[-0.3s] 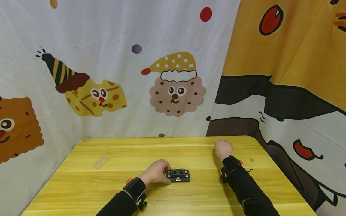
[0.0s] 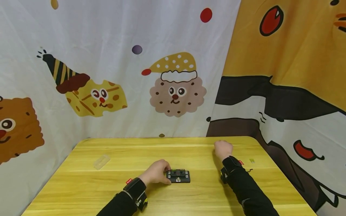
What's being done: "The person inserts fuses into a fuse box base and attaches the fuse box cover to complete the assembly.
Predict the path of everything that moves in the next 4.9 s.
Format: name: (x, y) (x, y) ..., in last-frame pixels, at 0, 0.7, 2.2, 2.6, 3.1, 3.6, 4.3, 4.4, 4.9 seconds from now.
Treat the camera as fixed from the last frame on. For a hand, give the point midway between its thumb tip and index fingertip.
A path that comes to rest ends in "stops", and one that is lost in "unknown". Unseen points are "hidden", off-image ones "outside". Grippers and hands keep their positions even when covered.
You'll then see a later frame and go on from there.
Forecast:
small yellow blade fuse: hidden (213, 149) (178, 169) (174, 171) hidden hidden hidden hidden hidden
right hand: (219, 149) (216, 149) (180, 168) (176, 170) stops

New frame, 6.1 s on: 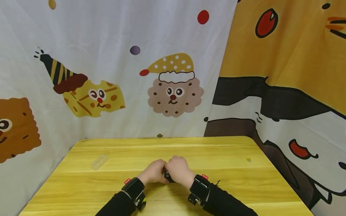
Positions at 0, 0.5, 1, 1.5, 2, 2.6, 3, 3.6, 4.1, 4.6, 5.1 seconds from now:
right hand: (171, 171) (174, 173) (193, 164) (213, 161) (230, 158) (239, 156) (248, 155) (252, 159) (252, 160) stops

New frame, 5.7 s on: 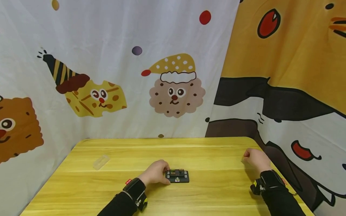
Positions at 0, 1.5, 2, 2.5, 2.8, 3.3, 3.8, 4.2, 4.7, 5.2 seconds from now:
small yellow blade fuse: (243, 160) (201, 160) (191, 166) (185, 170) (184, 171) (182, 172) hidden hidden hidden hidden
right hand: (248, 160) (205, 161) (195, 166) (188, 171) (187, 171) (184, 173) stops

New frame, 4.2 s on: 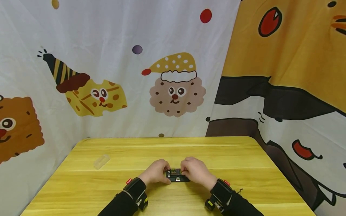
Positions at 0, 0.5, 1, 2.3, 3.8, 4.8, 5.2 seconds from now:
left hand: (171, 178) (171, 178) (172, 178) (172, 178) (172, 177) (158, 171) (139, 168)

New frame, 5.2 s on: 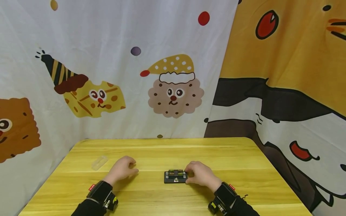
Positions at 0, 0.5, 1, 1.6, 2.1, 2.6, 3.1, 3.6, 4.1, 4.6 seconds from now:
clear plastic fuse box cover: (99, 163) hidden hidden (101, 161) (110, 160) (128, 160) (142, 162) (156, 164) (168, 165) (175, 168)
left hand: (137, 169) (118, 158) (104, 157) (98, 164) (108, 163) (128, 162) (143, 165) (157, 166) (170, 167) (177, 169)

